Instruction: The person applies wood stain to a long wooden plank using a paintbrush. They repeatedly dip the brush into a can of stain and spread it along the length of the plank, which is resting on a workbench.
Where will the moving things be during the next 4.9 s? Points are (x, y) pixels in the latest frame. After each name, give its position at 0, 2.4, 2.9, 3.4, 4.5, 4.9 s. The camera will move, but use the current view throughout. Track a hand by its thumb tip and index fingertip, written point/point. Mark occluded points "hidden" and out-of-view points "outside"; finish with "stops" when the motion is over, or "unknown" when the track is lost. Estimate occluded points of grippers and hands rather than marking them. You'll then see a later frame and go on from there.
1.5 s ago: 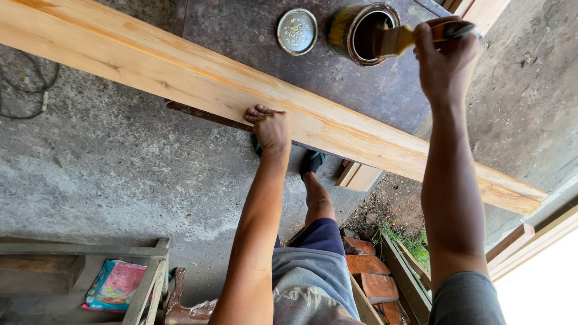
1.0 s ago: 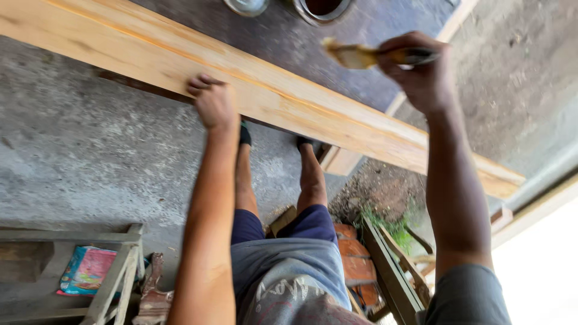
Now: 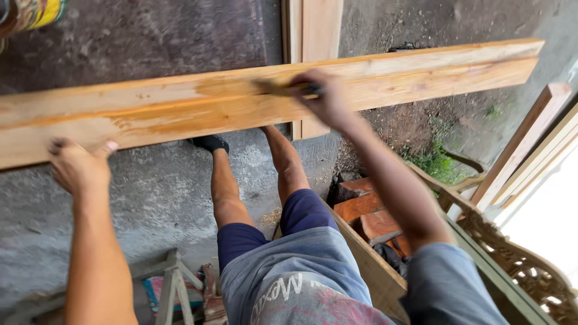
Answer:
paintbrush with yellow handle: (287, 88) (555, 20) (553, 26) (550, 32) (421, 43) (271, 51)
left hand: (112, 146)/(53, 142) (187, 133)/(155, 136) (192, 136)/(157, 134) (179, 129)/(141, 123) (144, 120)/(114, 123) (121, 118)/(81, 123)
right hand: (295, 93)/(295, 84) outside unknown

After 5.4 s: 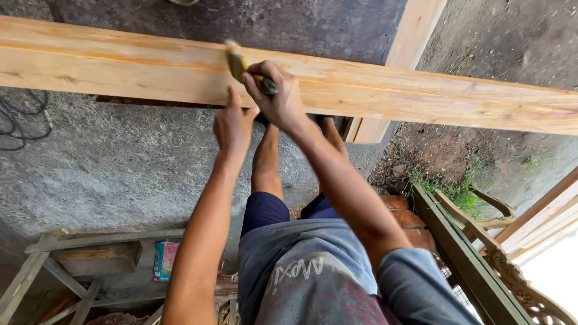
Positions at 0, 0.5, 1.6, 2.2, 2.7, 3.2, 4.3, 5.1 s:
paintbrush with yellow handle: (248, 72) (332, 106) outside outside outside (235, 81) (146, 92) (328, 115)
left hand: (255, 110)/(226, 86) (210, 98)/(142, 82) (209, 78)/(139, 61) (203, 73)/(133, 57) (187, 82)/(115, 62) (169, 80)/(94, 59) (101, 67)/(63, 33) (100, 59)/(76, 50)
right hand: (269, 84)/(273, 81) (339, 108)/(334, 102) outside outside outside (253, 97)/(256, 94) (160, 112)/(158, 99) (322, 117)/(327, 118)

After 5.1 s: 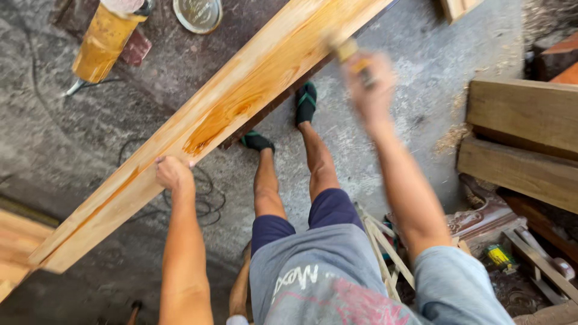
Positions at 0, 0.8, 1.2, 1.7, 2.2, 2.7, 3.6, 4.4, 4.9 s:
paintbrush with yellow handle: (350, 59) (316, 91) (403, 32) outside outside outside (161, 209) (230, 178) (219, 194)
left hand: (182, 163)/(168, 169) (194, 160)/(173, 162) (201, 163)/(175, 163) (200, 156)/(195, 153) (201, 166)/(193, 156) (202, 171)/(199, 162) (164, 207)/(133, 207) (174, 205)/(135, 218) (179, 195)/(139, 205)
right hand: (347, 65)/(352, 63) (333, 90)/(333, 84) (397, 46)/(404, 36) outside outside outside (177, 208)/(171, 202) (237, 185)/(234, 180) (229, 198)/(226, 192)

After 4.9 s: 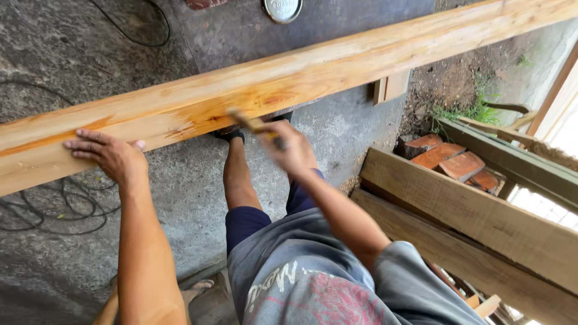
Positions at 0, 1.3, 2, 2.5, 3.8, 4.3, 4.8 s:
paintbrush with yellow handle: (258, 129) outside outside (343, 55) (46, 180) (237, 93) (298, 50)
left hand: (140, 138)/(74, 131) (198, 130)/(133, 113) (196, 128)/(136, 114) (204, 132)/(147, 124) (126, 176)/(120, 171) (134, 178)/(127, 175) (150, 148)/(98, 157)
right hand: (268, 136)/(269, 128) outside outside (355, 54)/(354, 45) (65, 184)/(49, 188) (241, 97)/(231, 97) (301, 53)/(298, 45)

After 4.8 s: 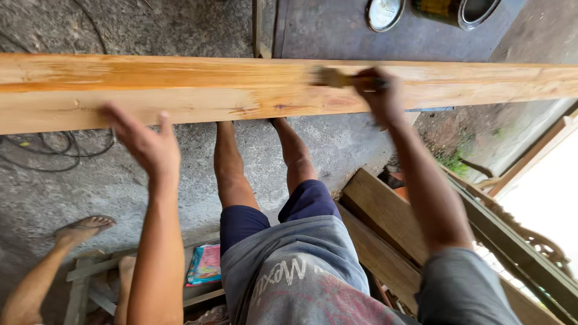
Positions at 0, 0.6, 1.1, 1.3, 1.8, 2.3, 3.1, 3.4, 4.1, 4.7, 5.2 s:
paintbrush with yellow handle: (352, 81) (354, 75) (380, 83) (468, 81) (454, 81) (393, 77) (486, 85) (320, 61) (237, 57) (522, 88) (446, 96)
left hand: (166, 115)/(109, 105) (231, 98)/(176, 83) (232, 91)/(186, 78) (231, 89)/(183, 73) (233, 85)/(194, 73) (232, 84)/(186, 65) (224, 81)/(172, 63) (223, 82)/(170, 66) (203, 86)/(158, 56) (139, 63)/(91, 64) (240, 55)/(193, 17)
right hand: (354, 84)/(355, 76) (366, 88)/(360, 79) (404, 91)/(400, 78) (476, 89)/(476, 80) (470, 81)/(467, 89) (397, 78)/(404, 79) (475, 73)/(473, 79) (314, 62)/(322, 60) (262, 83)/(264, 72) (532, 87)/(534, 89) (453, 98)/(457, 96)

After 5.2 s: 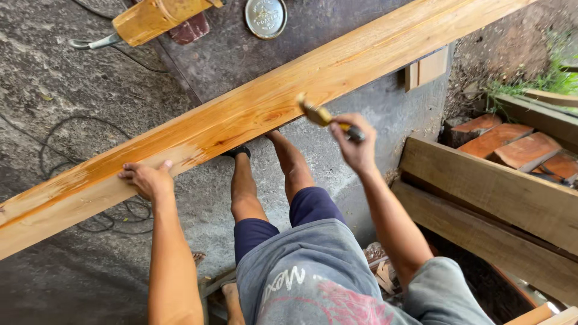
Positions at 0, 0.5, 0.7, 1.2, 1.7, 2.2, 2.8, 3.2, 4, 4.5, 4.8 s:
paintbrush with yellow handle: (331, 121) (329, 112) (334, 118) outside outside outside (345, 99) (122, 284) (154, 266) (55, 315) (73, 302)
left hand: (170, 165)/(119, 168) (178, 161)/(124, 162) (176, 160)/(120, 163) (175, 168)/(123, 173) (181, 173)/(131, 180) (179, 177)/(130, 184) (159, 186)/(115, 188) (92, 282)/(72, 279) (65, 310)/(28, 307) (71, 315)/(60, 311) outside
right hand: (339, 118)/(342, 115) (330, 127)/(331, 116) (340, 122)/(345, 111) outside outside outside (351, 109)/(354, 103) (129, 287)/(128, 278) (154, 268)/(153, 264) (80, 316)/(66, 314) (76, 305)/(75, 302)

